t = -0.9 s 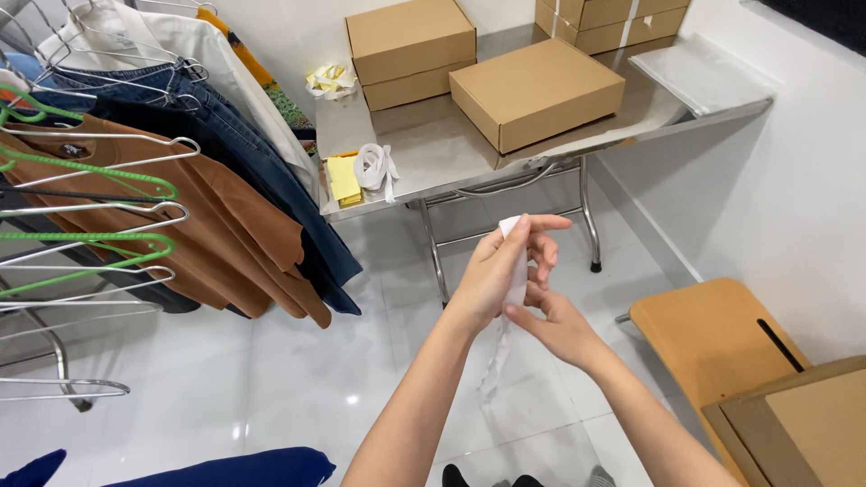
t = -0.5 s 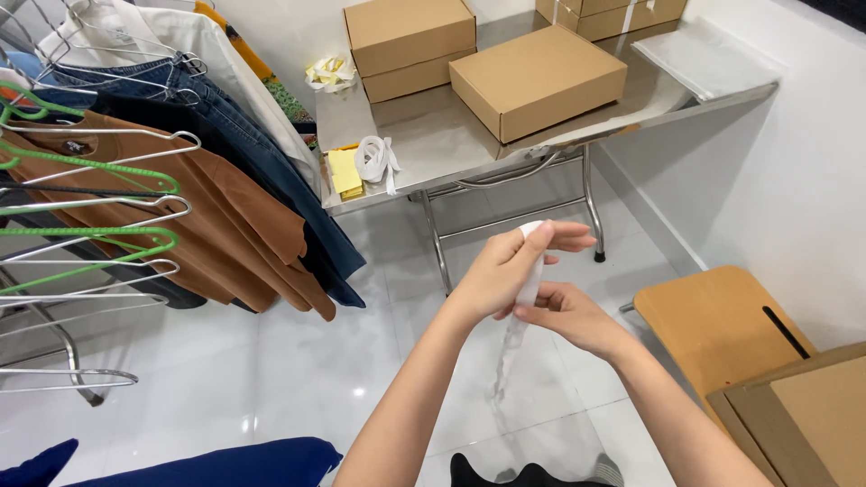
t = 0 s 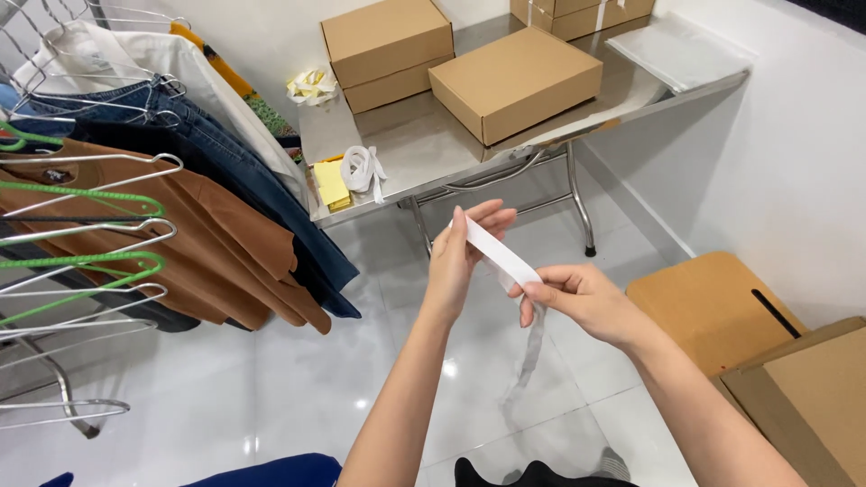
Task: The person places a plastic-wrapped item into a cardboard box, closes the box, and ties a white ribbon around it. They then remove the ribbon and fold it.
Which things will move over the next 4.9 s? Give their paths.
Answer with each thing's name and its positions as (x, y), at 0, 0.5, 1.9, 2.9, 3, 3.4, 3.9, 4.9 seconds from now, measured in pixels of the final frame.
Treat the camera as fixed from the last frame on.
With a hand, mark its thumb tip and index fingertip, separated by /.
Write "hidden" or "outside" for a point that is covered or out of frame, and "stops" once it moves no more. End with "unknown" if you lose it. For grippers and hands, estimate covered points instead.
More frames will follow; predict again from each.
white ribbon: (511, 266) (546, 253) (557, 244) (579, 245) (581, 247) (544, 253) (540, 258) (548, 233)
left hand: (456, 207)/(499, 201) (517, 236)/(565, 231) (593, 274)/(587, 259) (595, 282)/(612, 306) (591, 267)/(608, 294) (530, 201)/(552, 190) (541, 217)/(563, 187) (520, 246)/(552, 221)
right hand: (524, 286)/(508, 298) (531, 206)/(508, 199) (553, 202)/(527, 193) (595, 182)/(554, 179) (613, 182)/(557, 189) (583, 243)/(533, 273) (538, 281)/(520, 285) (533, 200)/(511, 195)

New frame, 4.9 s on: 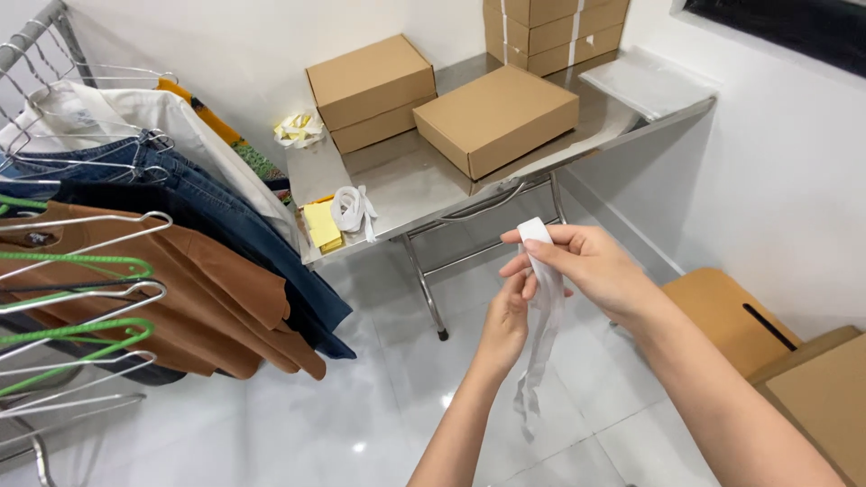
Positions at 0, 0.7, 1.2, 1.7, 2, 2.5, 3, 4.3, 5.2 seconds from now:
white ribbon: (544, 275) (545, 264) (580, 295) (549, 306) (519, 297) (543, 310) (535, 295) (506, 304) (518, 300)
left hand: (519, 290)/(546, 260) (574, 308)/(549, 309) (589, 333)/(613, 342) (563, 275)/(579, 261) (489, 254)/(498, 230) (488, 301)/(542, 316) (559, 320)/(554, 304) (489, 271)/(487, 252) (515, 285)/(520, 263)
right hand: (528, 244)/(505, 239) (541, 237)/(525, 249) (582, 232)/(557, 235) (568, 294)/(532, 294) (565, 287)/(520, 324) (532, 281)/(515, 291) (522, 270)/(506, 258) (522, 334)/(504, 332) (518, 345)/(505, 325)

